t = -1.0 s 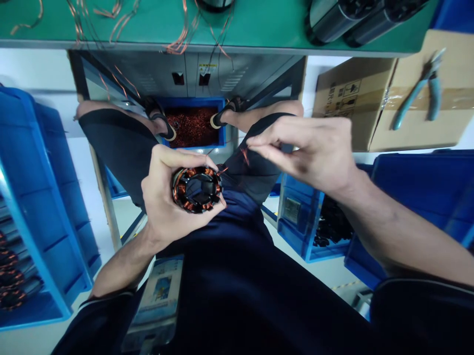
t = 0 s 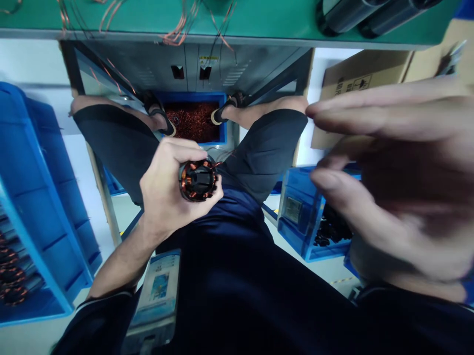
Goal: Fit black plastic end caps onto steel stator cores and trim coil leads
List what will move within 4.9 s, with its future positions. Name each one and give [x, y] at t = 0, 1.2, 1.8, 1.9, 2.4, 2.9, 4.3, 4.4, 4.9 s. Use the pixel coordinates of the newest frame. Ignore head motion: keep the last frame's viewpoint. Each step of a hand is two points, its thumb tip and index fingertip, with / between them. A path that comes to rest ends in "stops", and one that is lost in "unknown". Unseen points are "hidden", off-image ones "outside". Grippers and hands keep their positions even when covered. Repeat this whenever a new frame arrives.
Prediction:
copper-wound steel stator with black end caps: [198, 180] [239, 206] [256, 221] [259, 224] [184, 180] [197, 179] [169, 158] [172, 159] [175, 161]
teal-handled wire cutters: [450, 61] [450, 61] [450, 61] [450, 61] [450, 61] hidden [234, 183] [234, 183] [236, 187]
left hand: [223, 182]/[209, 161] [249, 213]/[265, 188] [263, 216]/[283, 226] [264, 217]/[283, 223] [173, 167]/[205, 165] [213, 189]/[211, 155] [180, 167]/[164, 167] [175, 168]/[162, 171] [178, 172]/[165, 175]
right hand: [278, 174]/[258, 142] [262, 212]/[275, 214] [289, 233]/[290, 241] [280, 228]/[294, 235] [430, 79]/[443, 80] unknown

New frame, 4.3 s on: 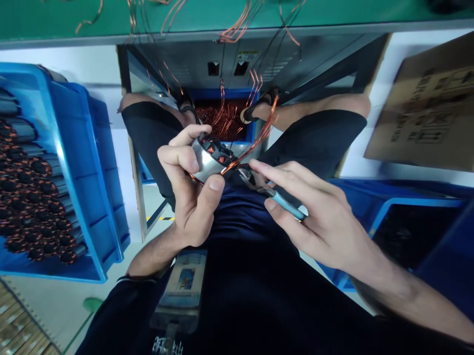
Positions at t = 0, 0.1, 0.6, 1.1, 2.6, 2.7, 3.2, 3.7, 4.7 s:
copper-wound steel stator with black end caps: [213, 160] [216, 161] [218, 163] [211, 139] [229, 182] [228, 181] [230, 177] [230, 178] [229, 182]
teal-handled wire cutters: [271, 191] [272, 190] [270, 192] [228, 140] [278, 193] [280, 194] [276, 186] [270, 185] [269, 181]
left hand: [224, 171]/[204, 168] [221, 173]/[203, 171] [223, 177]/[204, 176] [214, 128]/[204, 134] [217, 191]/[232, 152] [222, 197]/[230, 152] [233, 192]/[235, 149] unknown
right hand: [267, 202]/[245, 159] [267, 201]/[244, 159] [269, 198]/[237, 165] [229, 143]/[229, 156] [273, 195]/[245, 165] [279, 198]/[250, 164] [269, 191]/[246, 170] [273, 190]/[242, 162] [269, 184]/[244, 153]

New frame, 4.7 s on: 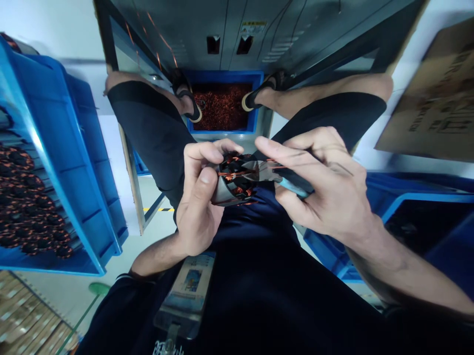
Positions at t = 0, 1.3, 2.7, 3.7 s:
copper-wound steel stator with black end caps: [233, 179] [228, 188] outside hidden
teal-handled wire cutters: [280, 177] [296, 198] [240, 195] hidden
copper-wound steel stator with black end caps: hidden hidden outside [199, 162]
left hand: [212, 163]/[221, 162] [250, 255]/[172, 160] outside [238, 190]/[222, 133]
right hand: [276, 179]/[250, 143] [230, 220]/[256, 205] [221, 203]/[218, 189] [251, 177]/[256, 144]

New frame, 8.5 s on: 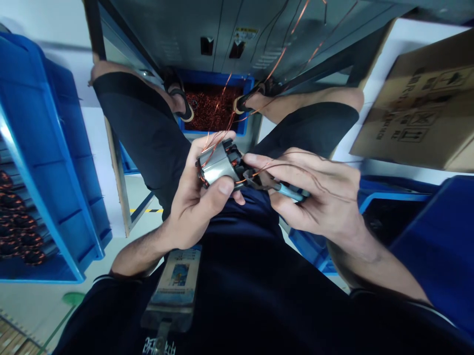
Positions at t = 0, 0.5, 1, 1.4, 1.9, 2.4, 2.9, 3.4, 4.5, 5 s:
teal-handled wire cutters: [276, 185] [267, 180] [265, 180] [263, 171] [263, 173] [263, 176] [262, 177] [256, 178] [254, 206] [226, 171]
copper-wound steel stator with black end caps: [220, 166] [217, 166] [214, 166] [213, 166] [216, 168] [219, 173] [221, 177] [220, 174] [206, 199] outside
right hand: [270, 181]/[242, 162] [264, 179]/[237, 147] [263, 180]/[235, 154] [260, 172]/[236, 153] [260, 175]/[240, 139] [256, 177]/[235, 141] [254, 177]/[236, 143] [259, 176]/[226, 150] [213, 227]/[230, 208] [191, 185]/[185, 169]

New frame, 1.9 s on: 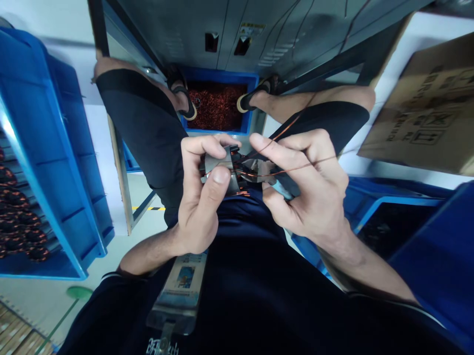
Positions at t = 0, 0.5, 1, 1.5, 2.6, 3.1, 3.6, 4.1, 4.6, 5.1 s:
teal-handled wire cutters: [270, 176] [270, 179] [269, 180] [263, 181] [262, 212] [231, 173] [240, 175] [225, 182] [252, 190] hidden
copper-wound steel stator with black end caps: [222, 171] [226, 176] [227, 181] [226, 177] [211, 203] outside outside hidden hidden hidden
copper-wound steel stator with black end caps: hidden hidden hidden hidden outside outside outside outside hidden [222, 159]
left hand: [229, 167]/[223, 161] [218, 151]/[217, 159] [219, 150]/[219, 160] [230, 158]/[219, 164] [223, 243]/[181, 184] outside outside unknown
right hand: [266, 177]/[247, 140] [262, 179]/[241, 142] [260, 179]/[242, 144] [265, 178]/[232, 151] [219, 234]/[235, 212] [195, 186]/[189, 170] [212, 184]/[212, 169] [205, 190]/[200, 177] [239, 193]/[227, 181] [314, 145]/[331, 109]

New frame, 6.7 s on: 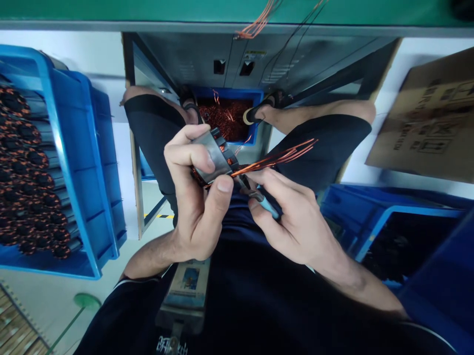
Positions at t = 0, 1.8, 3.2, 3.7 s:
teal-handled wire cutters: [257, 194] [272, 181] [278, 191] [276, 187]
copper-wound steel stator with black end caps: [213, 156] [230, 172] [234, 177] [235, 178]
left hand: [229, 182]/[214, 166] [231, 186]/[235, 146] [243, 191]/[247, 150] [232, 174]/[227, 163]
right hand: [251, 197]/[232, 186] [238, 200]/[239, 189] [270, 187]/[249, 162] [271, 183]/[247, 154]

